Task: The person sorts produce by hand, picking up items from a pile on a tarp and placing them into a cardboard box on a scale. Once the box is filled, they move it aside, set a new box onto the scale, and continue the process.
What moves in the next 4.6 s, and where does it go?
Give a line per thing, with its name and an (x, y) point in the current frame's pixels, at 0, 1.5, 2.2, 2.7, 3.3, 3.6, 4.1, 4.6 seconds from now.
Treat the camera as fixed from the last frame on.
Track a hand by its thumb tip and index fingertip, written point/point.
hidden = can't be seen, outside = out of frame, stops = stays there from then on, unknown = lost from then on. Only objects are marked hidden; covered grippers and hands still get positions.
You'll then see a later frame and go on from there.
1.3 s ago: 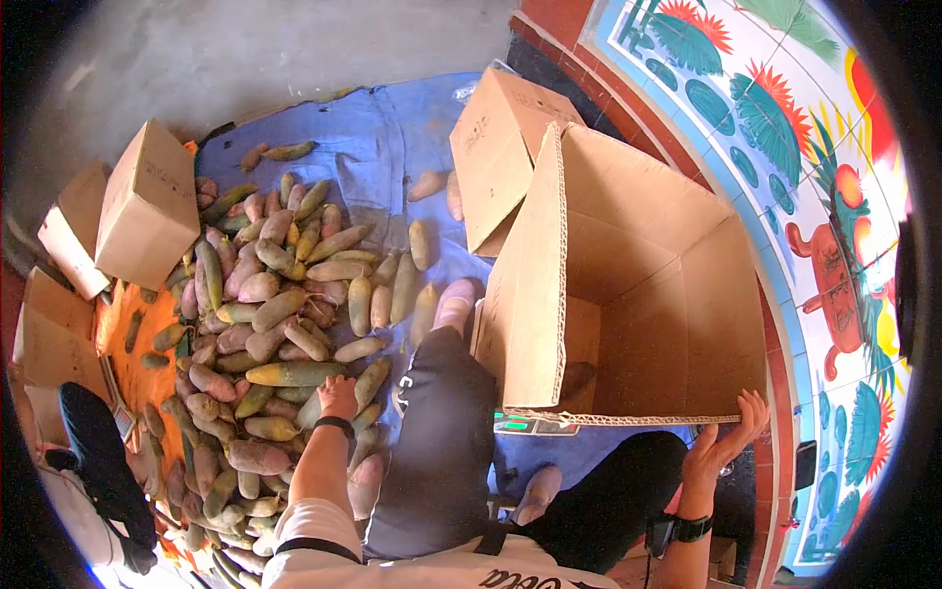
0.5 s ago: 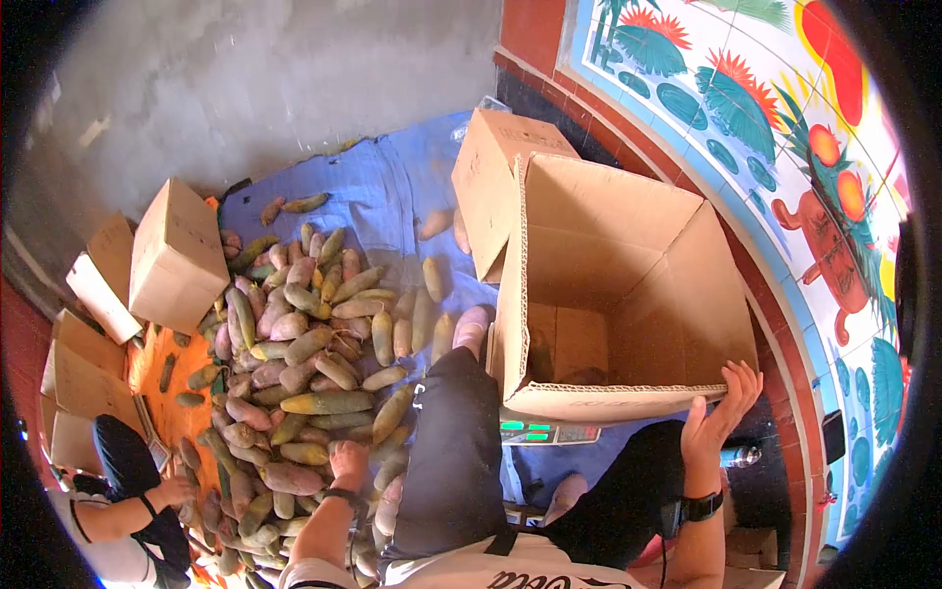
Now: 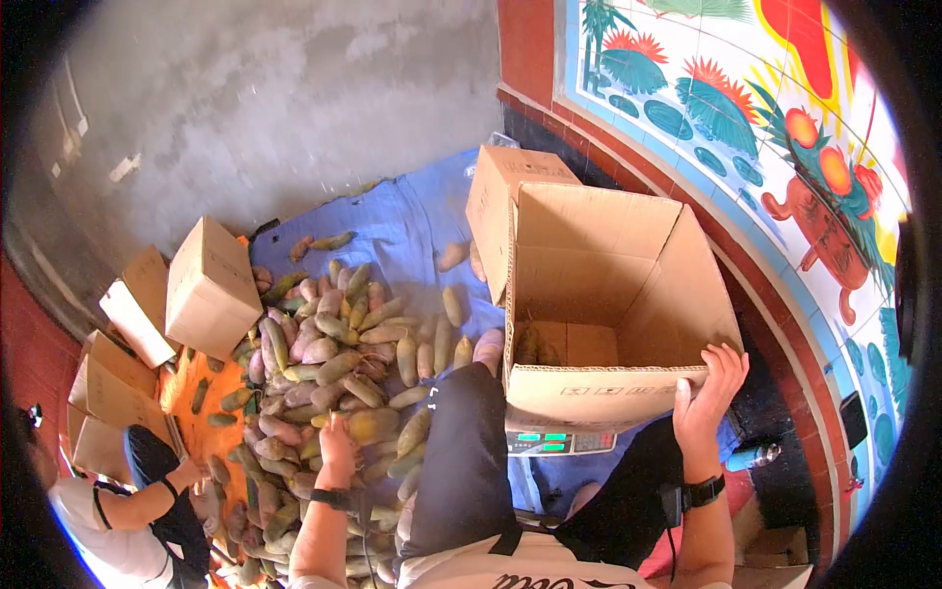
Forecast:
plump brownish-purple sweet potato: (303, 484) (303, 484) (303, 484) (303, 484) (303, 484) (303, 484) (322, 487) (341, 487)
small sweet potato: (313, 445) (588, 351) hidden hidden hidden hidden hidden hidden
left hand: (352, 434)/(345, 430) (598, 357)/(582, 360) (603, 341)/(581, 354) (580, 360)/(579, 352) (355, 444)/(357, 448) (352, 480)/(345, 478) (314, 492)/(291, 472) (350, 494)/(319, 477)

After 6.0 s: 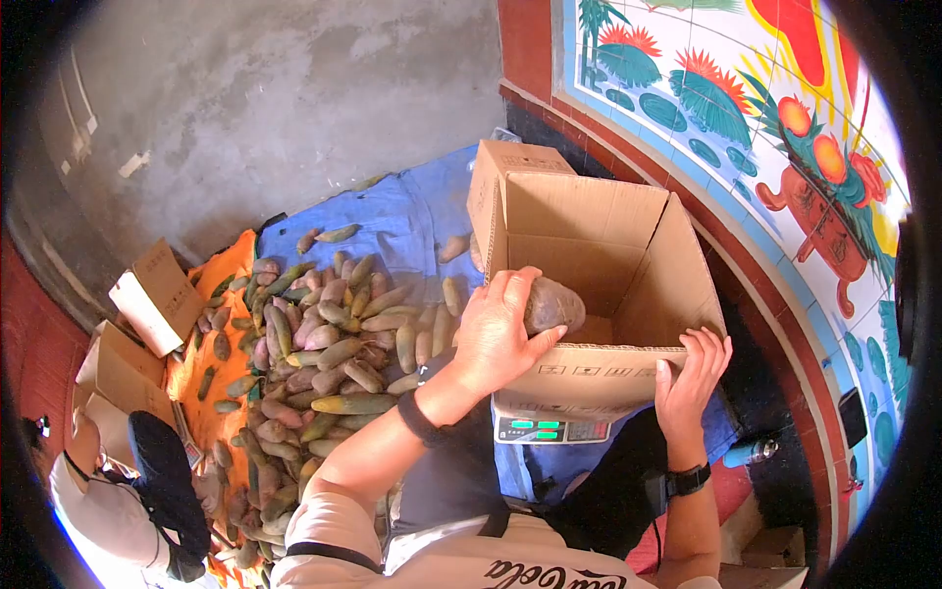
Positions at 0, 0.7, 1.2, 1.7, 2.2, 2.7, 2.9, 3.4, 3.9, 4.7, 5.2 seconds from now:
left hand: (555, 327)/(532, 270) (544, 323)/(538, 320) (543, 322)/(539, 312) (522, 335)/(505, 290) (458, 334)/(450, 313) (451, 335)/(449, 319) (456, 337)/(450, 319) (461, 339)/(451, 321) (437, 335)/(441, 322) (364, 426)/(352, 423) (397, 440)/(386, 431)

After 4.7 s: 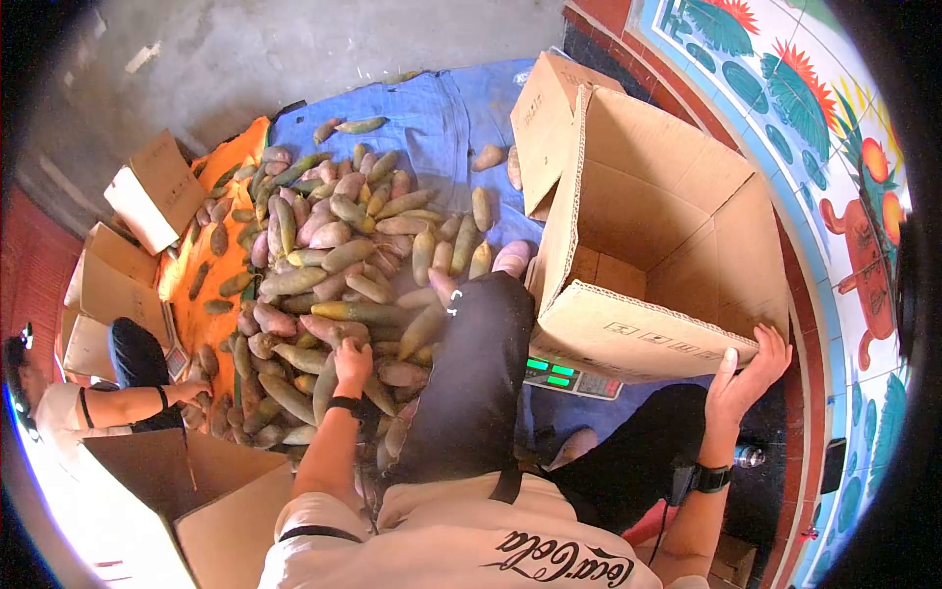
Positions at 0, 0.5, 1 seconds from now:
left hand: (366, 344)/(353, 338) (400, 362)/(389, 350) (397, 391)/(384, 376)

